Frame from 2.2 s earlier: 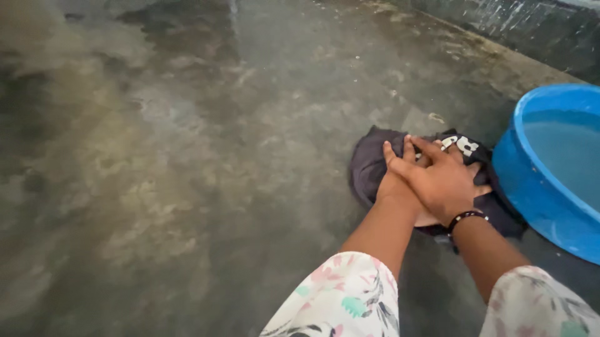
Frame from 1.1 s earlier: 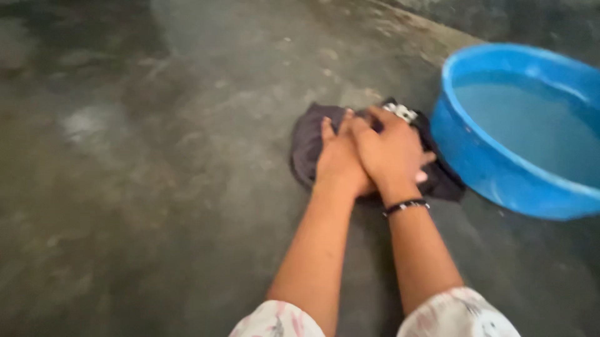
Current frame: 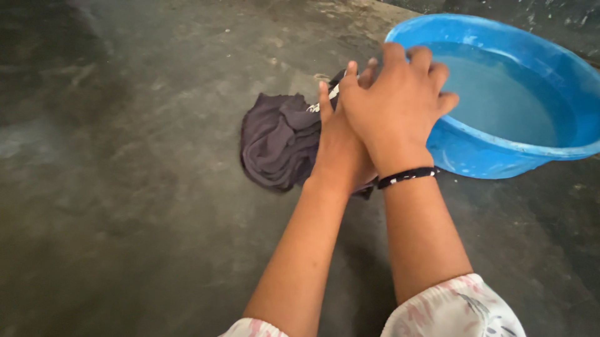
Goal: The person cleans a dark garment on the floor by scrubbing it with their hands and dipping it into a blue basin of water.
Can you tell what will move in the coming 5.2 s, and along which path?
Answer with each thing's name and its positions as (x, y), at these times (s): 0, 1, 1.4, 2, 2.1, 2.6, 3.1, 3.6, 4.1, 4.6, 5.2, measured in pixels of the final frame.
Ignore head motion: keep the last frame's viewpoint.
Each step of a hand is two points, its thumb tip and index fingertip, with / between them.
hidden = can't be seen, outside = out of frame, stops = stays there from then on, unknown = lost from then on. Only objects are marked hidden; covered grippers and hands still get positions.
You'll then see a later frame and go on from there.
blue plastic basin: (497, 95) (507, 95) (513, 98) (531, 113) (535, 117) (548, 130) (581, 144) outside outside outside (585, 185)
left hand: (406, 131)/(391, 72) (425, 150)/(420, 125) (437, 146)/(433, 122) (472, 164)/(460, 121) (483, 167)/(465, 123) (524, 188)/(502, 142) (549, 207)/(534, 160) (587, 235)/(585, 202) outside outside (579, 219)/(589, 156)
right hand: (350, 68)/(387, 44) (389, 91)/(393, 63) (406, 95)/(402, 69) (418, 107)/(424, 104) (425, 108)/(432, 102) (452, 129)/(462, 112) (475, 147)/(490, 122) (510, 159)/(521, 145) (552, 184)/(548, 152) (583, 206)/(588, 188) (532, 131)/(590, 93)

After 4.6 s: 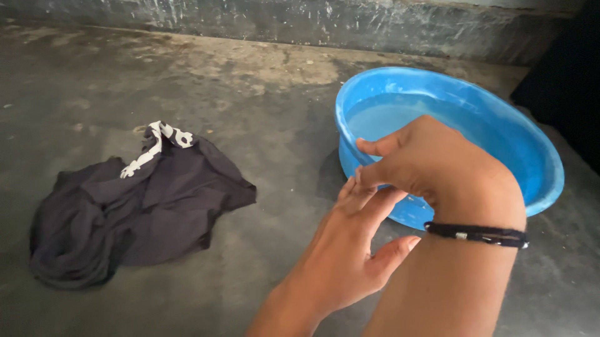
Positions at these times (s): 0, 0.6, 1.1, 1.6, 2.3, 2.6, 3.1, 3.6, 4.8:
dark purple garment with white print: (139, 206) (139, 206) (139, 206) (156, 198) (176, 230) (179, 242) (167, 215) (170, 178) (160, 179)
blue plastic basin: (445, 148) (393, 150) stops
left hand: (414, 242)/(411, 189) (354, 203)/(343, 149) (115, 173)/(112, 153) (121, 178)/(106, 166) (139, 219)/(109, 202) (140, 235)/(109, 217) (132, 195)/(107, 177) (128, 160)/(108, 145) (114, 157)/(85, 146)
right hand: (366, 185)/(371, 166) (305, 140)/(339, 94) (151, 146)/(143, 116) (132, 174)/(138, 152) (154, 214)/(157, 185) (156, 229)/(154, 196) (148, 191)/(173, 140) (150, 158)/(190, 122) (134, 152)/(177, 117)

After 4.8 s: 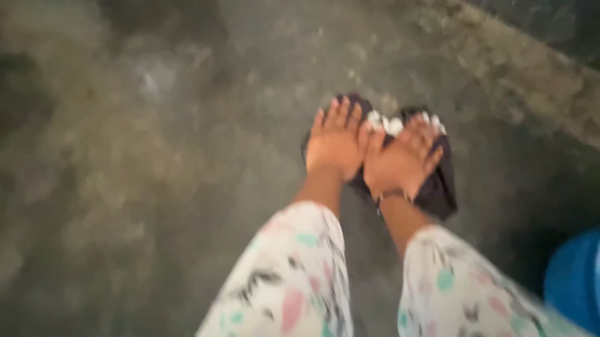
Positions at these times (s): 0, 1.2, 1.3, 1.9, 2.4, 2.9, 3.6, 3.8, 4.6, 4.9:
dark purple garment with white print: (382, 157) (429, 320) (428, 308) (411, 181) (414, 249) (443, 324) outside outside outside outside
left hand: (368, 126)/(355, 102) (414, 302)/(376, 259) (416, 290)/(381, 246) (399, 155)/(372, 131) (418, 230)/(392, 199) (441, 268)/(416, 268) outside outside outside outside
right hand: (382, 129)/(428, 117) (434, 318)/(449, 276) (434, 304)/(452, 264) (412, 165)/(431, 140) (420, 244)/(431, 215) (462, 292)/(471, 283) outside outside outside outside

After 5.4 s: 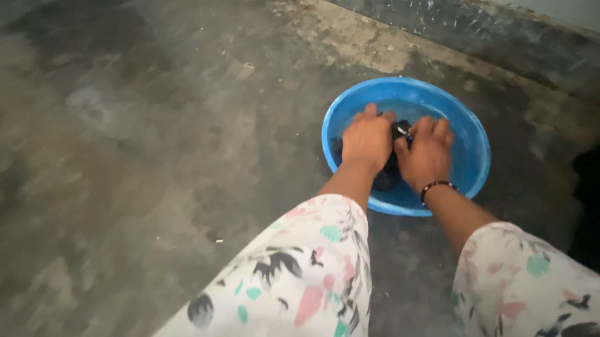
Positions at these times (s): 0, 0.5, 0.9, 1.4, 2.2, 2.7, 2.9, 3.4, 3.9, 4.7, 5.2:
dark purple garment with white print: (392, 154) (394, 168) (392, 168) (397, 148) (405, 121) (406, 126) (408, 126) (406, 125) (393, 113) (194, 179) (218, 206)
left hand: (388, 130)/(392, 120) (386, 190)/(393, 140) (384, 186)/(387, 145) (391, 122)/(399, 129) (383, 101)/(403, 109) (385, 109)/(397, 116) (385, 110)/(393, 117) (392, 119)/(388, 127) (373, 83)/(376, 93) (111, 137)/(115, 141) (200, 198)/(200, 183)
right hand: (398, 139)/(414, 129) (389, 191)/(399, 134) (386, 186)/(399, 141) (404, 136)/(406, 125) (382, 101)/(407, 112) (397, 109)/(407, 115) (401, 113)/(408, 121) (407, 112)/(415, 122) (388, 82)/(404, 93) (199, 123)/(215, 125) (226, 174)/(224, 160)

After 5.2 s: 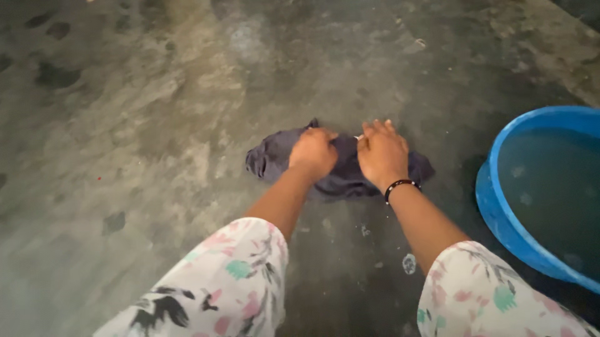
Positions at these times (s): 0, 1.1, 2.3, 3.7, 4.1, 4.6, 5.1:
dark purple garment with white print: (339, 164) (354, 96) (327, 151) (313, 122) (286, 141) (269, 137) (260, 95)
left hand: (329, 149)/(332, 136) (363, 85)/(364, 70) (328, 159)/(335, 131) (311, 118)/(319, 101) (270, 143)/(278, 123) (250, 133)/(252, 114) (245, 88)/(246, 73)
right hand: (362, 138)/(364, 125) (369, 88)/(376, 71) (338, 161)/(346, 137) (325, 122)/(333, 104) (290, 144)/(306, 130) (263, 132)/(272, 112) (255, 91)/(263, 72)

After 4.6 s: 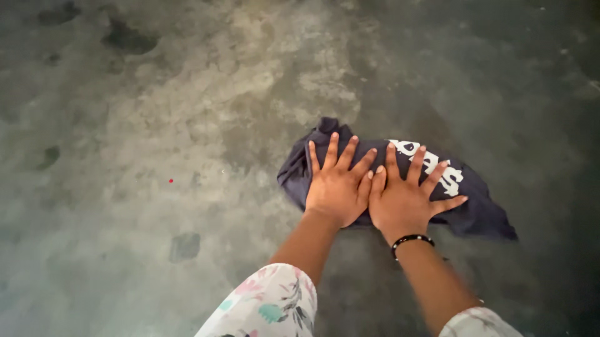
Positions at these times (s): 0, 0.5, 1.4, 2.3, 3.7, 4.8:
dark purple garment with white print: (389, 183) (375, 120) (361, 91) (295, 188) (285, 94) (243, 161)
left hand: (371, 176)/(373, 149) (363, 110)/(364, 90) (349, 89)/(353, 73) (276, 207)/(289, 178) (272, 102)/(277, 79) (225, 152)/(229, 128)
right hand: (380, 173)/(392, 148) (368, 113)/(381, 90) (358, 92)/(369, 73) (288, 197)/(303, 162) (282, 101)/(294, 78) (243, 165)/(253, 132)

